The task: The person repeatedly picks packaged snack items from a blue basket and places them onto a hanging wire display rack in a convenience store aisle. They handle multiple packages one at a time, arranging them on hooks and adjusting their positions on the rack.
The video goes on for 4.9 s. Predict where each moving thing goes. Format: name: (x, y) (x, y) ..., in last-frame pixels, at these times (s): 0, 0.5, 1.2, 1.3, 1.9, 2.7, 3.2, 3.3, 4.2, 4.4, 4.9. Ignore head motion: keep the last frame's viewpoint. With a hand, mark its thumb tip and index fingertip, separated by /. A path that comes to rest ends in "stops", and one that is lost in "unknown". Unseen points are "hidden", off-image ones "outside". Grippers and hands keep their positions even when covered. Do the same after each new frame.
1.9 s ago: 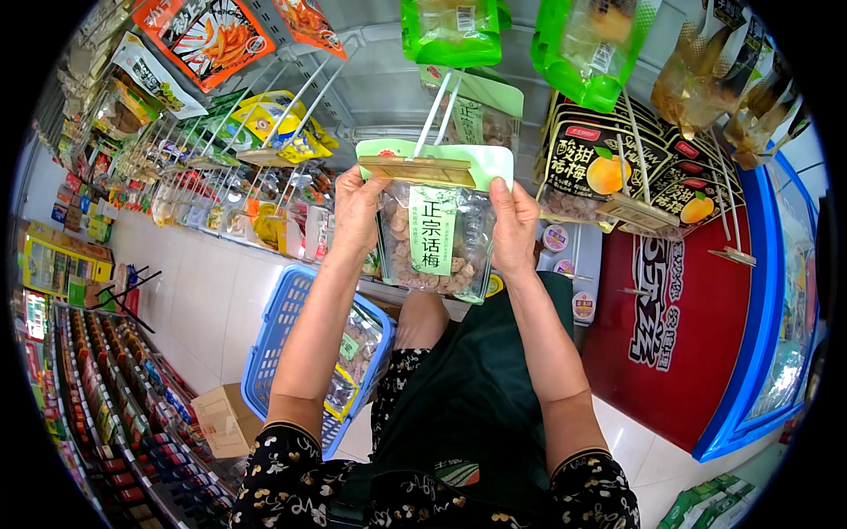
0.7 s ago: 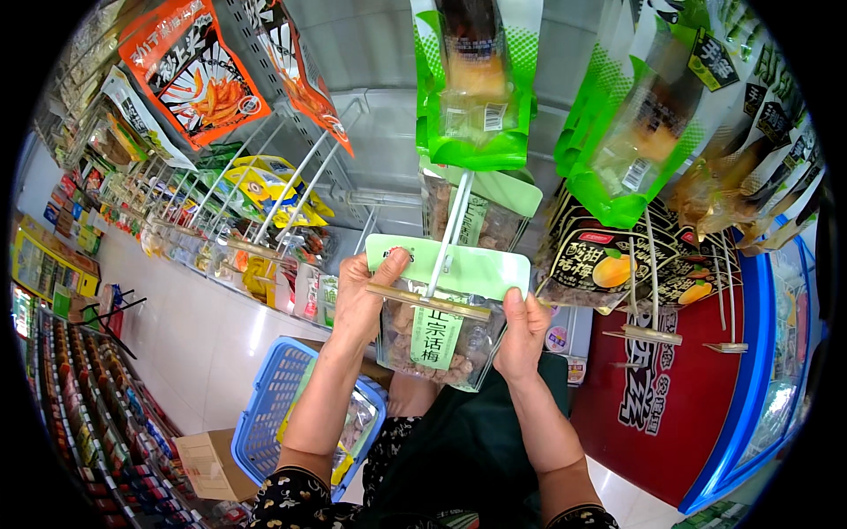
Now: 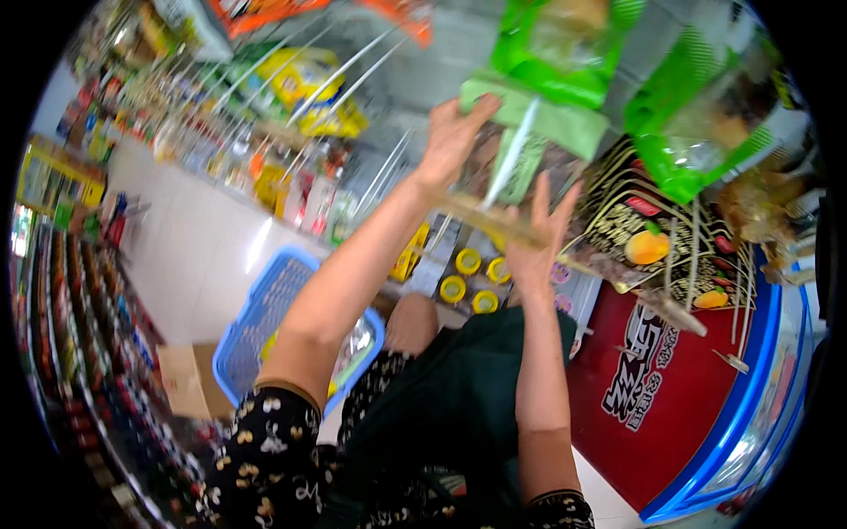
light green dried plum packet: (355, 344) (328, 327) (311, 329) (313, 339) (441, 298) (471, 263) (465, 253) (470, 256) (505, 193) (522, 172) (516, 163)
left hand: (492, 102)/(493, 105) (307, 304)/(305, 302) (298, 339)/(310, 331) (303, 362)/(299, 334) (407, 206)/(418, 208) (440, 158)/(450, 171) (439, 155)/(446, 171) (441, 163)/(447, 179) (470, 125)/(477, 136) (486, 107)/(492, 114) (295, 284)/(299, 285)
right hand: (517, 210)/(547, 176) (350, 333)/(345, 317) (360, 307)/(362, 278) (377, 287)/(369, 264) (514, 242)/(487, 238) (553, 217)/(521, 208) (541, 212)/(513, 207) (544, 217)/(517, 212) (553, 193)/(559, 182) (547, 195)/(590, 180) (367, 321)/(357, 303)

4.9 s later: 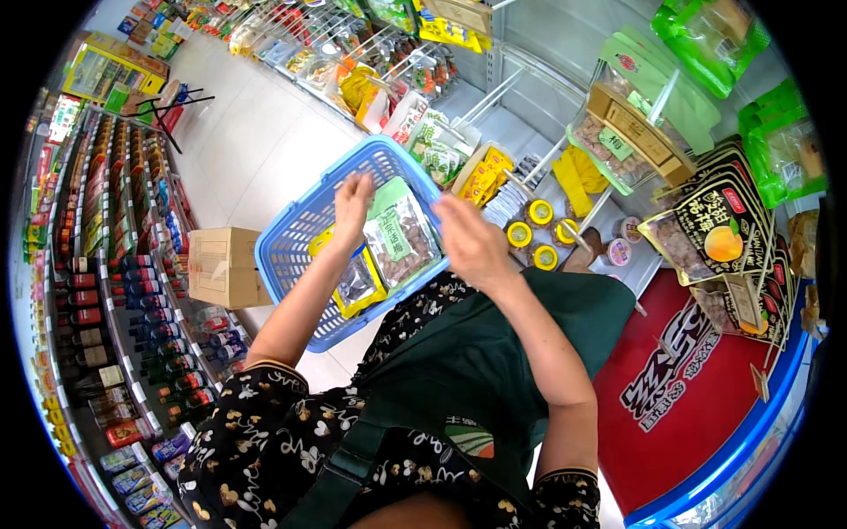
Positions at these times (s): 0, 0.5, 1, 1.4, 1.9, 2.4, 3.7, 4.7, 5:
light green dried plum packet: (398, 233) (394, 229) (376, 226) (421, 217) (539, 221) (596, 177) (606, 153) (631, 115) (631, 115)
light green dried plum packet: hidden hidden hidden hidden (418, 244) (418, 244) (418, 244) (418, 244) (396, 228)
left hand: (373, 179)/(375, 183) (392, 240)/(395, 245) (366, 239)/(363, 232) (384, 242)/(379, 225) (495, 190)/(500, 164) (559, 108)/(567, 103) (585, 94)/(589, 101) (518, 85)/(513, 79) (383, 221)/(384, 228)
right hand: (453, 227)/(448, 206) (414, 253)/(422, 242) (414, 242)/(424, 207) (509, 188)/(509, 154) (602, 210)/(593, 204) (648, 177)/(635, 166) (666, 159)/(653, 156) (615, 191)/(650, 176) (420, 255)/(414, 238)

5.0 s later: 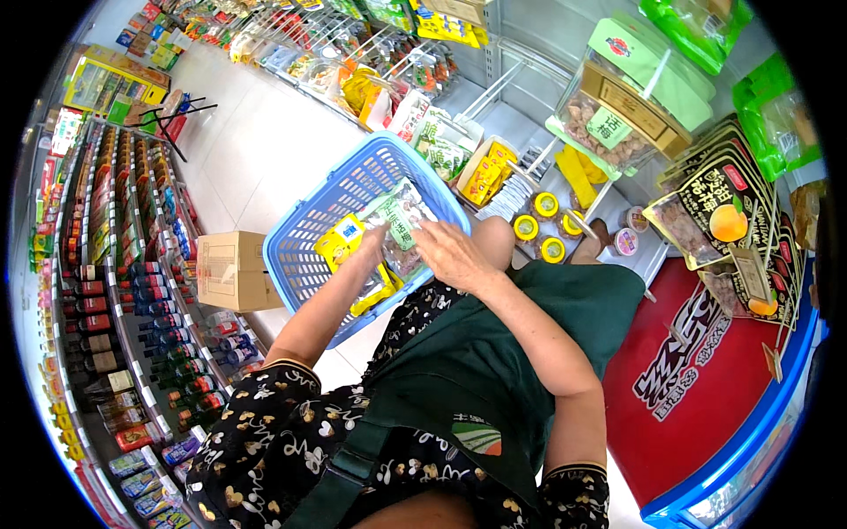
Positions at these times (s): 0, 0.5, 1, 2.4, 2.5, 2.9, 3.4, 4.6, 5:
light green dried plum packet: (401, 225) (394, 227) (386, 214) (617, 147) (613, 145) (625, 112) (630, 101) stops
yellow Minion snack packet: (355, 262) (355, 262) (355, 262) (355, 262) (355, 262) (355, 262) (355, 262) (369, 255) (364, 226)
left hand: (388, 218)/(389, 225) (386, 225)/(385, 224) (357, 237)/(354, 212) (572, 71)/(575, 74) (576, 69)/(579, 73) (600, 54)/(599, 57) (587, 46)/(579, 43) (372, 257)/(347, 250) (356, 237)/(357, 233)
right hand: (426, 248)/(419, 231) (422, 252)/(424, 236) (425, 201)/(416, 197) (656, 155)/(633, 156) (656, 152)/(636, 151) (633, 146)/(676, 144) (633, 149)/(682, 147) (423, 248)/(433, 245) (421, 229)/(432, 197)

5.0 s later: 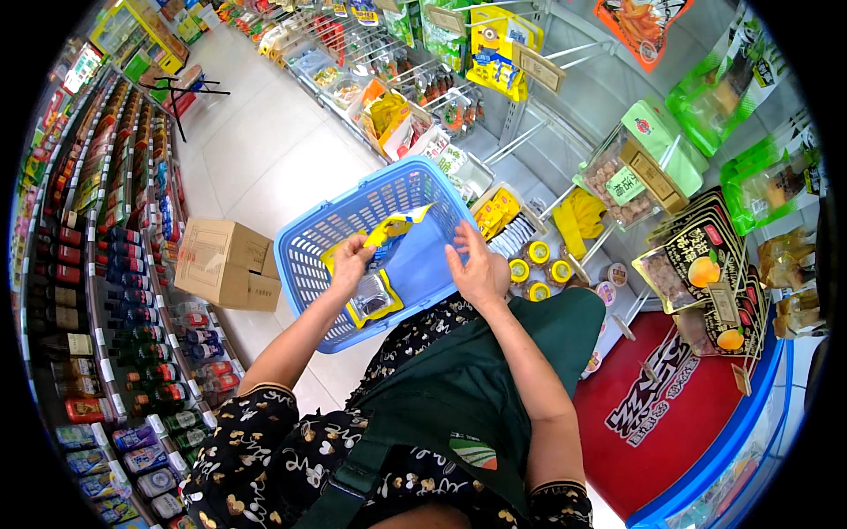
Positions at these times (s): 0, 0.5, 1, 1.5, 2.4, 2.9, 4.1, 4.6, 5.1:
yellow Minion snack packet: (388, 238) (458, 199) (512, 135) (534, 107) (535, 109) (562, 85) (576, 86) stops
yellow Minion snack packet: (367, 294) (367, 294) (367, 294) (367, 294) (367, 294) (367, 294) (397, 240) (495, 192) (534, 125)
left hand: (373, 248)/(375, 245) (422, 184)/(433, 169) (494, 89)/(502, 94) (505, 64)/(512, 64) (509, 66)/(513, 67) (539, 56)/(541, 61) (387, 249)/(382, 235) (480, 153)/(481, 156) (506, 74)/(512, 73)
right hand: (446, 250)/(461, 224) (499, 178)/(478, 180) (555, 120)/(525, 125) (568, 98)/(535, 105) (567, 100)/(537, 104) (582, 98)/(603, 99) (422, 240)/(445, 207) (529, 170)/(508, 167) (556, 103)/(537, 106)

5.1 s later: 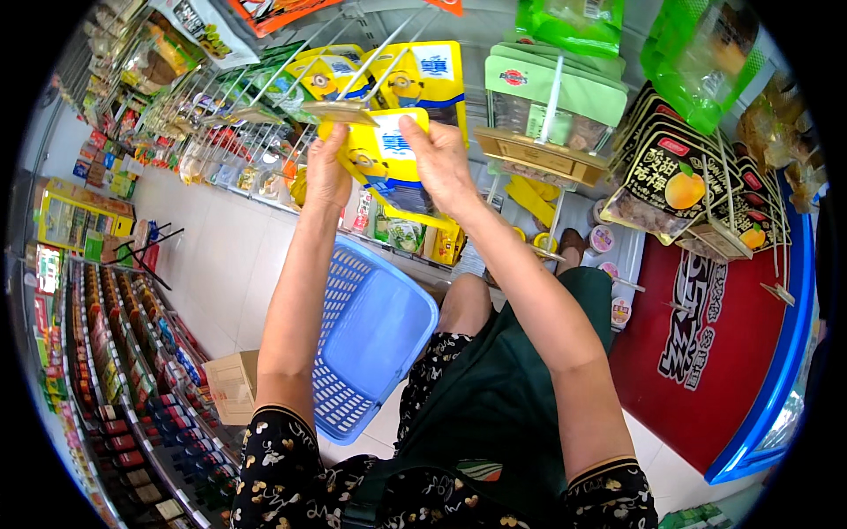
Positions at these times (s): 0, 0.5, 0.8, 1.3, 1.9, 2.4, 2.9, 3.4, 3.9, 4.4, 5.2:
yellow Minion snack packet: (390, 165) (388, 146) (397, 141) (411, 88) (422, 100) stops
left hand: (342, 122)/(353, 113) (336, 103)/(344, 95) (345, 93)/(353, 89) (367, 66)/(374, 67) (357, 311)/(334, 286) (300, 307)/(290, 312) (300, 310)/(281, 318) (299, 309)/(277, 312) (300, 310)/(279, 316) (308, 310)/(289, 317) (308, 309)/(289, 317)
right hand: (402, 121)/(389, 134) (392, 102)/(385, 119) (403, 94)/(400, 112) (429, 110)/(447, 82) (421, 321)/(418, 284) (426, 314)/(419, 280) (422, 316)/(417, 281) (418, 314)/(412, 280) (421, 314)/(413, 281) (432, 311)/(430, 272) (434, 309)/(432, 271)

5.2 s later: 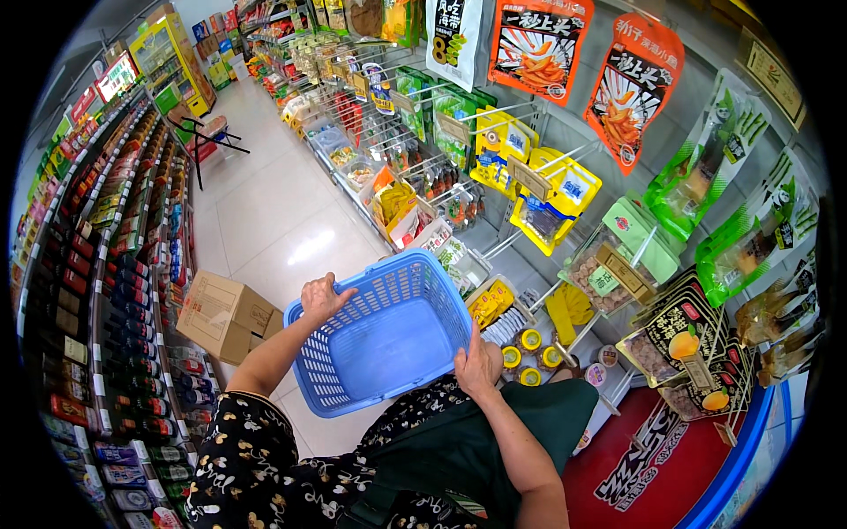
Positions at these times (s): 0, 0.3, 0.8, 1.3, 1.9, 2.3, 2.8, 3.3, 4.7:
blue plastic shopping basket: (381, 333) (381, 334) (381, 334) (378, 342) (365, 326) (331, 255) (311, 222) (310, 223) (351, 230)
left hand: (355, 291)/(331, 287) (355, 291)/(331, 287) (356, 292)/(332, 286) (395, 397)/(392, 370) (368, 372)/(369, 369) (326, 288)/(327, 285) (307, 243)/(306, 231) (316, 243)/(306, 220) (468, 349)/(467, 342)
right hand: (463, 351)/(481, 322) (463, 352)/(480, 322) (463, 352)/(481, 323) (462, 348)/(481, 319) (512, 376)/(529, 353) (519, 409)/(540, 384) (548, 490)/(575, 480) (595, 517)/(621, 514) (571, 411)/(583, 400)

